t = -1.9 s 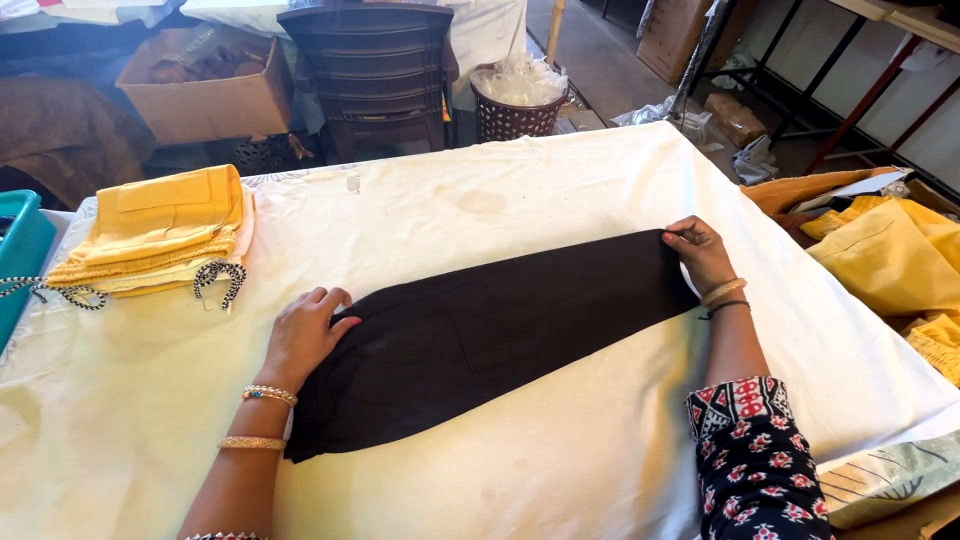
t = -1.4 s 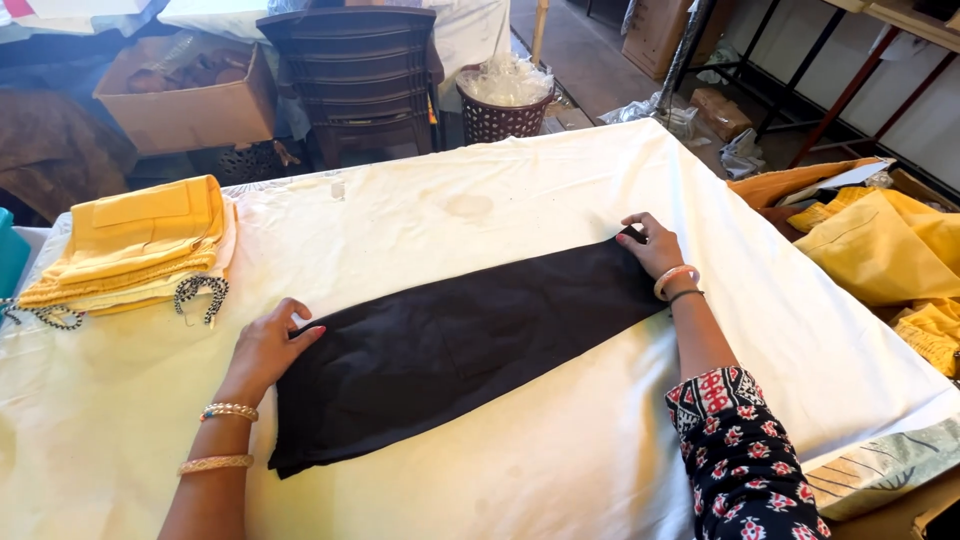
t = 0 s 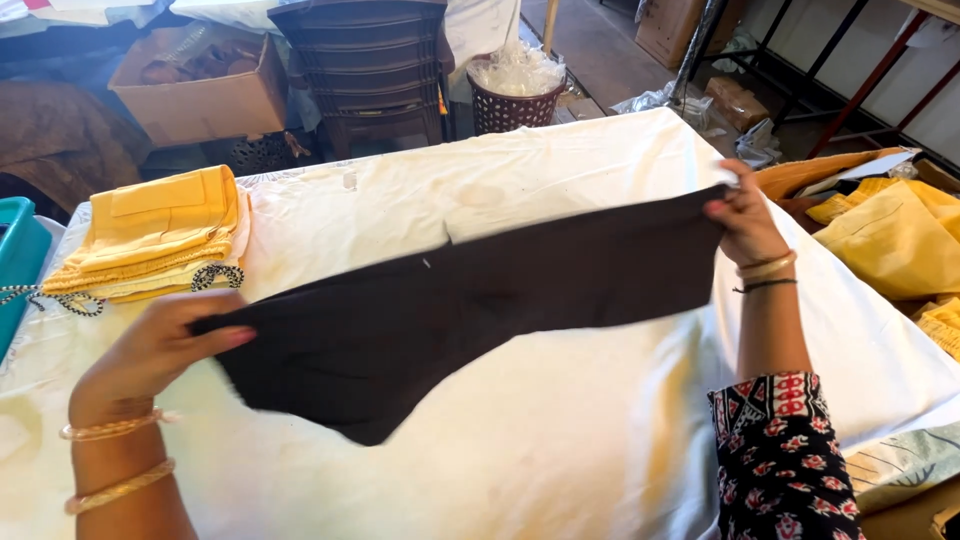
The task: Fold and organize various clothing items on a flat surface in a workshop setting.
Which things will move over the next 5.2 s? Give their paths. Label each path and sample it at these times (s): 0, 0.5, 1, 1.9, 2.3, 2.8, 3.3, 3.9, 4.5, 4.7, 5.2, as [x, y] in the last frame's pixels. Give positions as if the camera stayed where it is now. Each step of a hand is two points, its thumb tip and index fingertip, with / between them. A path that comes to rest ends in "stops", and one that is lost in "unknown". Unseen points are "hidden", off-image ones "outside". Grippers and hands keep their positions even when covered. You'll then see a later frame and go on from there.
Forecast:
black pants: [465, 300] [476, 297] [484, 336] [499, 336] [502, 340] [466, 359] [463, 345] [432, 341] [456, 337] [437, 343] [434, 343]
left hand: [260, 338]/[262, 323] [255, 345]/[243, 328] [286, 345]/[288, 318] [410, 376]/[387, 366] [524, 294]/[528, 291] [467, 284]/[468, 277] [462, 334]/[426, 273] [511, 357]/[492, 308] [455, 345]/[436, 298] [383, 304]/[370, 282] [418, 320]/[414, 313]
right hand: [692, 218]/[696, 179] [721, 201]/[726, 169] [685, 227]/[685, 210] [676, 257]/[666, 244] [635, 227]/[630, 208] [508, 288]/[487, 266] [549, 300]/[545, 289] [564, 333]/[551, 297] [557, 330]/[550, 298] stops

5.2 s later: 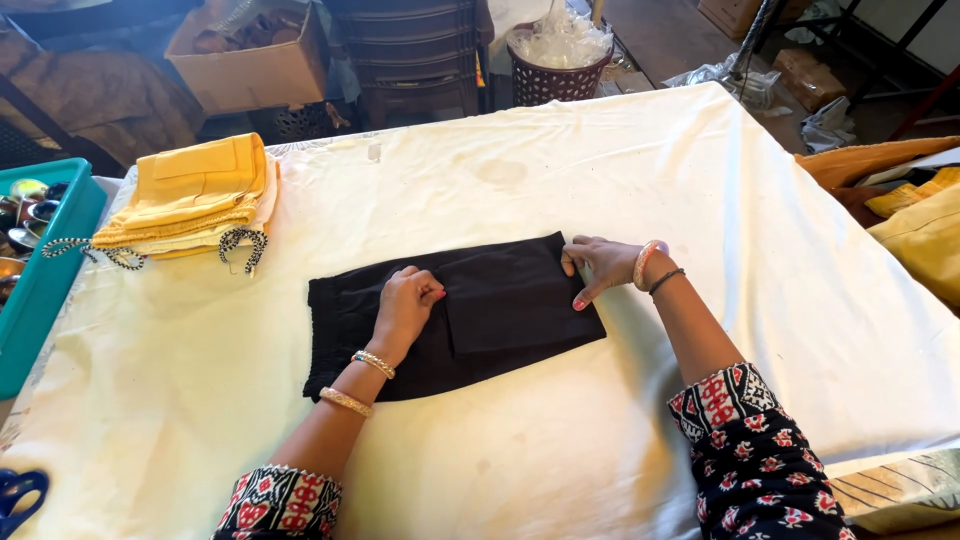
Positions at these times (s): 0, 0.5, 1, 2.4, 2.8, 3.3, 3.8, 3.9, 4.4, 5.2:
black pants: [456, 318] [455, 317] [451, 304] [460, 321] [462, 312] [404, 335] [415, 327] [411, 328] [390, 340] [402, 336]
left hand: [441, 294]/[437, 287] [354, 417]/[331, 429] [556, 324]/[556, 272] [437, 327]/[409, 276] [458, 397]/[424, 372] [301, 235]/[354, 239] [363, 305]/[363, 252] [350, 306]/[353, 255] [332, 318]/[340, 282] [414, 322]/[384, 275]
right hand: [577, 310]/[576, 275] [578, 310]/[576, 276] [585, 310]/[590, 279] [558, 271]/[572, 232] [560, 265]/[556, 241] [378, 270]/[370, 223] [474, 243]/[478, 242] [478, 251]/[485, 248] [427, 260]/[414, 257] [437, 347]/[413, 272]

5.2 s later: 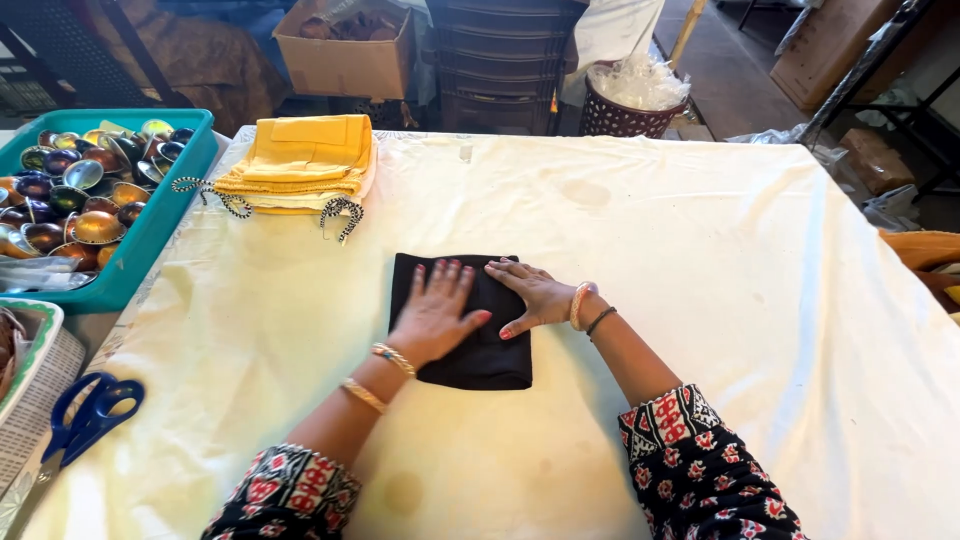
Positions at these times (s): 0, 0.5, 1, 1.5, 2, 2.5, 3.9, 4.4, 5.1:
black pants: [468, 324] [466, 319] [467, 319] [456, 316] [462, 317] [464, 330] [468, 343] [429, 260] [447, 286]
left hand: [482, 313]/[460, 264] [483, 339]/[469, 289] [442, 307]/[418, 263] [401, 305]/[380, 268] [428, 314]/[391, 271] [371, 324]/[408, 307] [422, 342]/[431, 317] [306, 270]/[377, 275] [397, 298]/[382, 269]
right hand: [502, 340]/[487, 265] [505, 339]/[490, 264] [506, 337]/[489, 264] [506, 325]/[491, 256] [499, 285]/[510, 242] [539, 318]/[524, 312] [530, 330]/[490, 311] [429, 199]/[440, 193] [461, 276]/[480, 224]

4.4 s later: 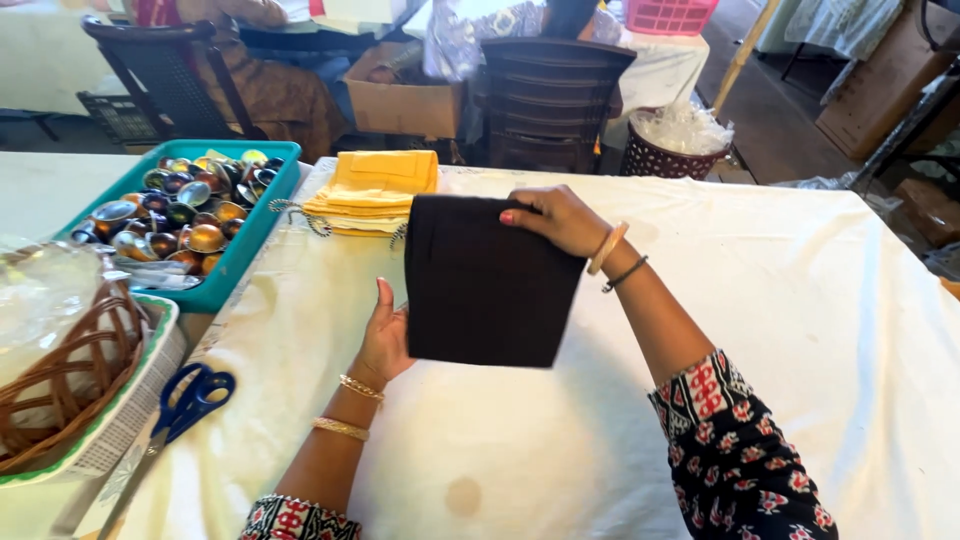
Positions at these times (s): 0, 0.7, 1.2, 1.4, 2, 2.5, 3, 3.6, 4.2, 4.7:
black pants: [487, 280] [497, 308] [422, 178] [389, 152] [395, 181] [388, 182] [388, 182] [388, 182] hidden hidden
left hand: [383, 281]/[446, 290] [456, 314]/[441, 287] [368, 190]/[365, 156] [348, 168]/[342, 143] [350, 185]/[332, 164] [394, 209]/[371, 186] [450, 328]/[441, 290] [511, 364]/[514, 336] [768, 486]/[792, 435] [737, 487]/[771, 434]
right hand: [503, 222]/[511, 217] [519, 296]/[539, 249] [449, 174]/[440, 148] [422, 154]/[417, 125] [421, 199]/[415, 184] [479, 312]/[466, 285] [538, 390]/[520, 347] [665, 401]/[644, 362] outside outside

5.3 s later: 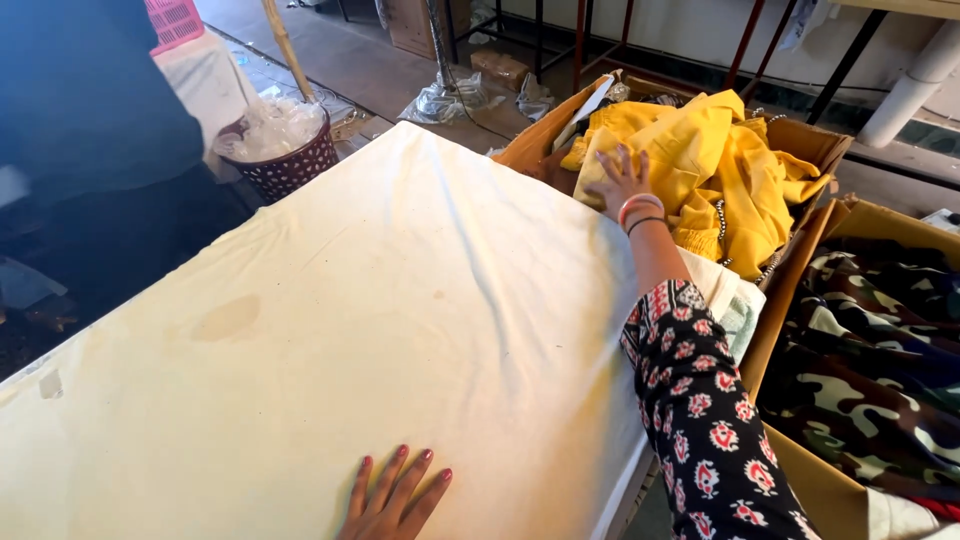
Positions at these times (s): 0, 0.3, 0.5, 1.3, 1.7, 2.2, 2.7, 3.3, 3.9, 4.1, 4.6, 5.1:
black pants: hidden hidden hidden [590, 179] [629, 94] [508, 131] [451, 389] [467, 351] [436, 390] [431, 383] [415, 421] [413, 400]
mauve cargo pants: hidden [574, 180] [574, 180] [572, 147] [596, 79] [472, 69] [287, 440] [305, 422] [247, 486] outside [7, 535] outside
loose yellow garment: [672, 153] [683, 145] [690, 148] [705, 148] [720, 134] [698, 180] stops
right hand: [605, 201]/[588, 183] [661, 173]/[667, 169] [650, 165]/[655, 152] [614, 127]/[616, 128] [657, 40]/[652, 38] [522, 55]/[506, 45] [363, 377]/[341, 373] [477, 248]/[477, 224] [491, 240]/[489, 212] [517, 233]/[526, 204] [405, 391]/[359, 369] [413, 375]/[405, 322]

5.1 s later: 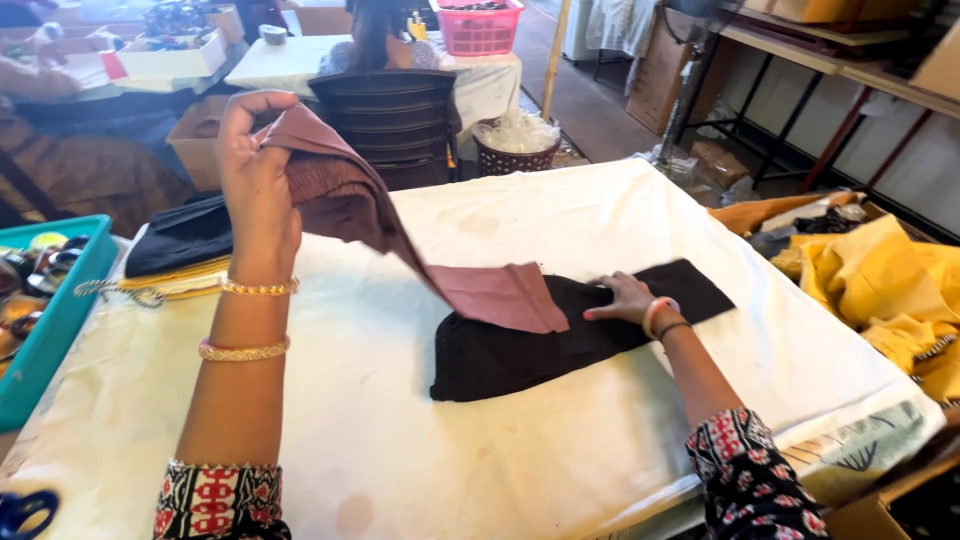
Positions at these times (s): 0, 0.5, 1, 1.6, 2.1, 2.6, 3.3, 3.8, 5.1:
black pants: [578, 333] [654, 278] [816, 240] [794, 246] stops
mauve cargo pants: [387, 233] [456, 254] [465, 278] [444, 247] [467, 266] [468, 337] [477, 329] [481, 323] [473, 316]
left hand: [301, 125]/[285, 100] [342, 160]/[329, 152] [398, 184]/[397, 173] [356, 153]/[353, 129] [263, 236]/[254, 221] [313, 314]/[299, 301] [327, 345]/[318, 297] [325, 340]/[323, 304] [370, 404]/[378, 365]
right hand: [586, 316]/[592, 282] [696, 254]/[699, 250] [875, 265]/[917, 256] [553, 358]/[535, 327] [678, 193]/[670, 205] [597, 264]/[603, 258] [623, 262]/[634, 263] [630, 263]/[639, 258] [494, 323]/[488, 313]

